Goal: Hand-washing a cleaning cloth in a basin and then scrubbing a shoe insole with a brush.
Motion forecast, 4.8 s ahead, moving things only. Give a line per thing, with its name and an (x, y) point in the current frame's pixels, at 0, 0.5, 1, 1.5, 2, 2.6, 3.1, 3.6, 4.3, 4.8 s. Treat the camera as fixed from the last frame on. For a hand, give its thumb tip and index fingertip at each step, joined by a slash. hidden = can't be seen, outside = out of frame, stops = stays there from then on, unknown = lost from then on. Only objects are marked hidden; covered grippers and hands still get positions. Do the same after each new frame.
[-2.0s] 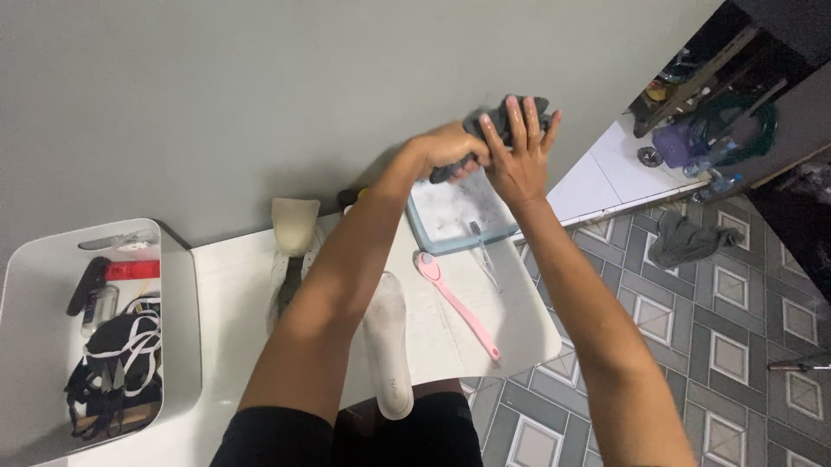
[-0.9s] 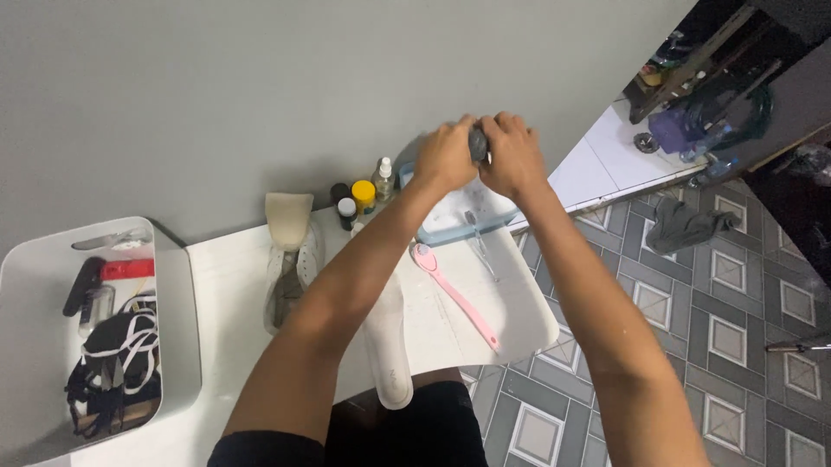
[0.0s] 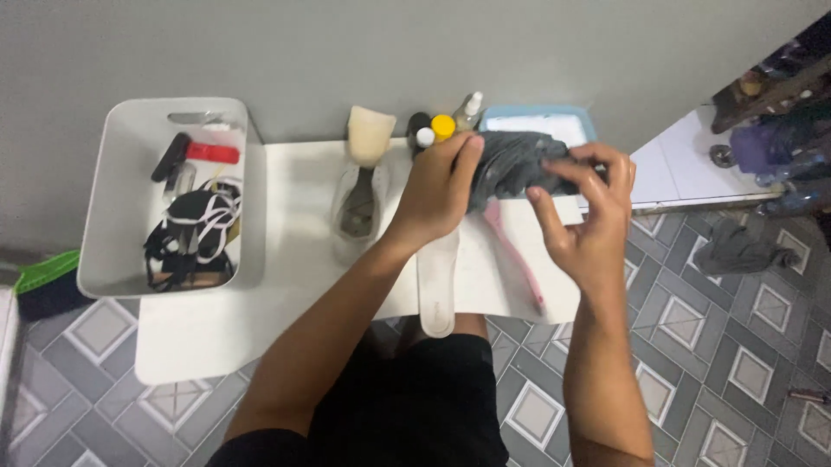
dark grey cleaning cloth: (522, 165) (426, 248) (448, 289) (531, 298) (438, 328) (422, 275) (400, 271) (591, 342) (448, 248) (443, 295)
left hand: (476, 137)/(483, 166) (364, 244)/(390, 232) (403, 292)/(415, 263) (396, 281)/(395, 254) (414, 361)/(395, 262) (427, 280)/(436, 259) (450, 288)/(458, 280) (424, 310)/(419, 289) (420, 317)/(420, 279) (421, 312)/(418, 288)
right hand: (528, 187)/(545, 161) (459, 289)/(474, 252) (460, 300)/(469, 293) (549, 365)/(574, 345) (500, 403)/(485, 358) (446, 315)/(463, 265) (412, 357)/(448, 290) (596, 348)/(629, 342) (433, 256)/(434, 235) (434, 308)/(433, 287)

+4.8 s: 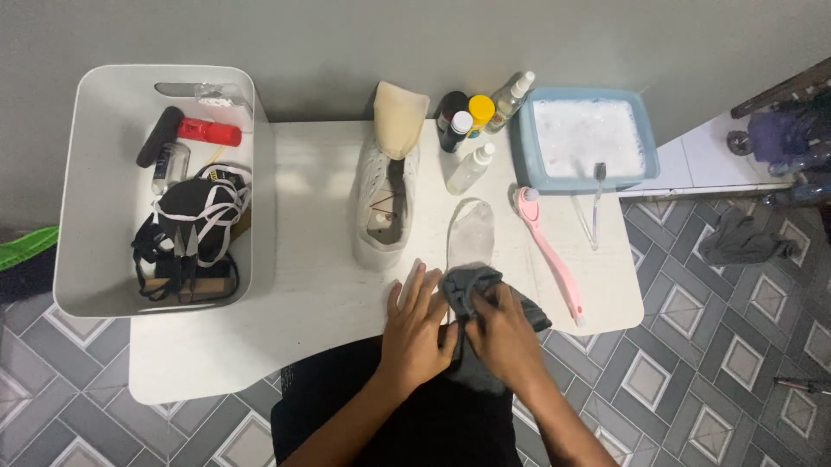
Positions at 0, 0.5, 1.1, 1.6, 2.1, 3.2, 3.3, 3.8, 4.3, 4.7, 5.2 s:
dark grey cleaning cloth: (478, 305) (476, 264) (473, 266) (482, 284) (484, 286) (479, 321) (479, 345) (506, 371) (331, 280) (298, 298) (304, 305)
white shoe insole: (470, 246) (470, 246) (470, 246) (470, 246) (470, 246) (480, 255) (479, 260) (463, 292) (463, 292) (463, 292) (469, 275)
translucent white spray bottle: (470, 169) (470, 169) (470, 169) (470, 169) (470, 169) (470, 169) (470, 169) (470, 169) (470, 169) (478, 168) (524, 283)
left hand: (455, 325)/(450, 297) (441, 339)/(451, 288) (441, 338)/(450, 293) (438, 334)/(455, 301) (439, 330)/(460, 289) (453, 313)/(451, 285) (449, 315)/(452, 283) (448, 435)/(465, 345) (319, 341)/(304, 307) (368, 332)/(357, 303) (438, 341)/(447, 332)
right hand: (468, 320)/(466, 295) (468, 266)/(469, 244) (462, 266)/(459, 247) (476, 243)/(481, 230) (484, 240)/(491, 233) (480, 321)/(484, 303) (488, 341)/(481, 325) (524, 386)/(523, 335) (463, 271)/(484, 235) (455, 169)/(504, 132) (539, 275)/(566, 214)

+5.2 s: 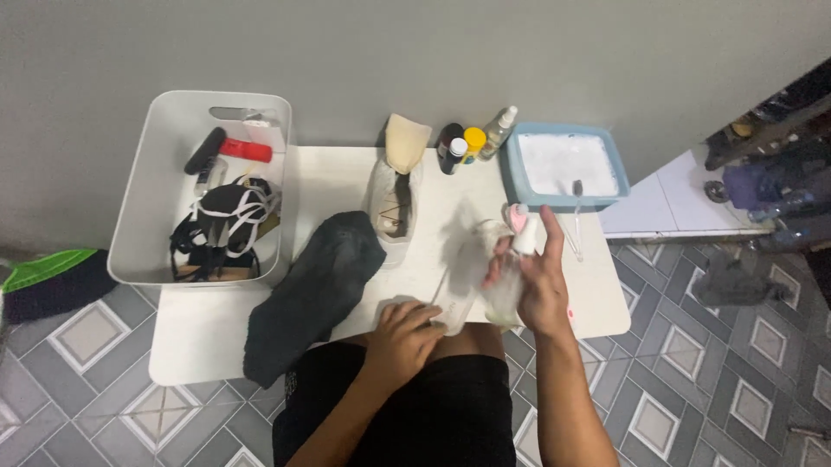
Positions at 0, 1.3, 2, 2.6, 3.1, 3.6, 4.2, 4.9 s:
pink long-handled brush: (518, 218) (518, 218) (518, 218) (533, 246) (528, 252) (465, 296) (453, 295) (467, 301)
translucent white spray bottle: (512, 270) (473, 282) (468, 184) stops
left hand: (437, 337)/(445, 329) (430, 328)/(411, 279) (436, 319)/(422, 276) (434, 318)/(424, 283) (434, 319)/(423, 291) (430, 320)/(414, 306) (429, 321)/(410, 284) (429, 317)/(408, 283)
right hand: (524, 259)/(545, 210) (466, 295)/(466, 267) (451, 186)/(478, 156) (538, 265)/(542, 252) (548, 271)/(534, 258) (489, 316)/(481, 312) (479, 313)/(473, 305) (494, 314)/(480, 306)

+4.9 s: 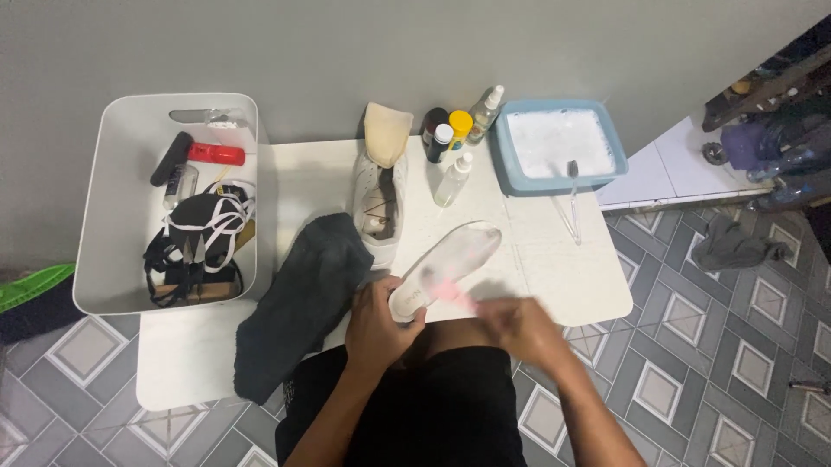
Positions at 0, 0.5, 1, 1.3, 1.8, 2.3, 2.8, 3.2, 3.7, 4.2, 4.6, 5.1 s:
pink long-handled brush: (460, 298) (480, 272) (474, 267) (451, 285) (444, 283) (458, 278) (442, 284) (452, 288) (437, 282) (495, 244) (436, 304) (497, 250)
right hand: (489, 308)/(474, 299) (501, 304)/(489, 292) (486, 297)/(480, 290) (473, 304)/(462, 296) (471, 307)/(461, 300) (478, 296)/(470, 293) (478, 299)/(465, 294) (492, 309)/(466, 299) (485, 289)/(474, 281) (500, 275)/(489, 269) (480, 304)/(465, 311) (505, 284)/(497, 276)

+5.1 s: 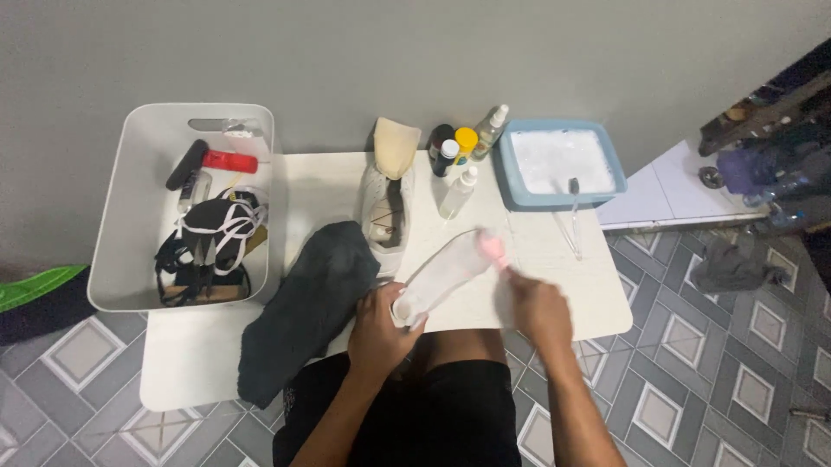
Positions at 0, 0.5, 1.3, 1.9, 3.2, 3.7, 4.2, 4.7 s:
white shoe insole: (444, 275) (443, 274) (445, 273) (443, 272) (445, 275) (448, 273) (446, 272) (501, 297)
pink long-handled brush: (501, 263) (477, 281) (442, 321) (432, 315) (504, 268) (452, 320) (519, 261) (560, 297)
left hand: (424, 320)/(400, 290) (420, 322)/(399, 294) (421, 321)/(400, 296) (424, 322)/(400, 291) (424, 319)/(394, 289) (424, 321)/(398, 296) (427, 319)/(403, 296) (480, 310)/(508, 294)
right hand: (508, 297)/(500, 290) (504, 310)/(485, 301) (475, 325)/(470, 332) (463, 318)/(457, 319) (504, 304)/(496, 300) (487, 327)/(473, 325) (531, 286)/(527, 271) (561, 321)/(561, 306)

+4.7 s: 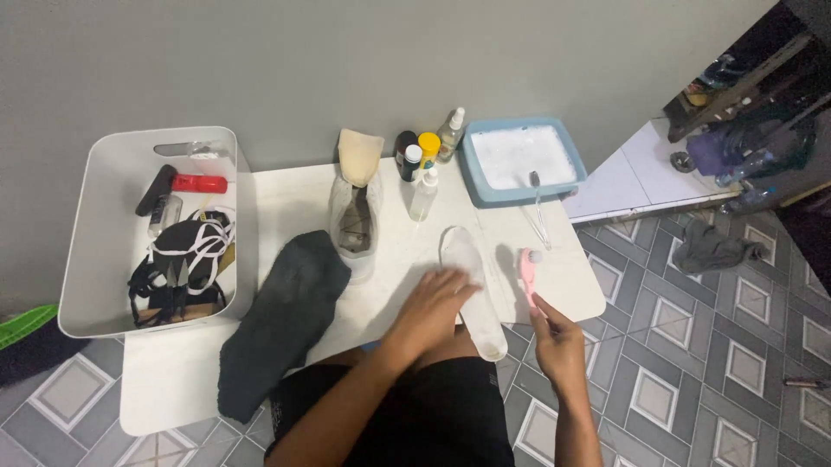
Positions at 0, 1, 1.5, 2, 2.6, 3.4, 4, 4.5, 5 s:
white shoe insole: (473, 293) (439, 291) (439, 291) (439, 291) (435, 285) (438, 281) (434, 277) (429, 278) (427, 278)
pink long-handled brush: (530, 288) (514, 168) (515, 162) (512, 187) (474, 273) (448, 318) (449, 308) (486, 258) (483, 253)
left hand: (454, 308)/(480, 290) (397, 440)/(373, 430) unknown
right hand: (533, 311)/(532, 297) (530, 194)/(526, 186) (526, 185)/(523, 180) (524, 211)/(517, 203) (486, 295)/(478, 282) (464, 334)/(456, 332) (464, 323)/(456, 321) (494, 274)/(499, 297) (491, 272)/(495, 260)

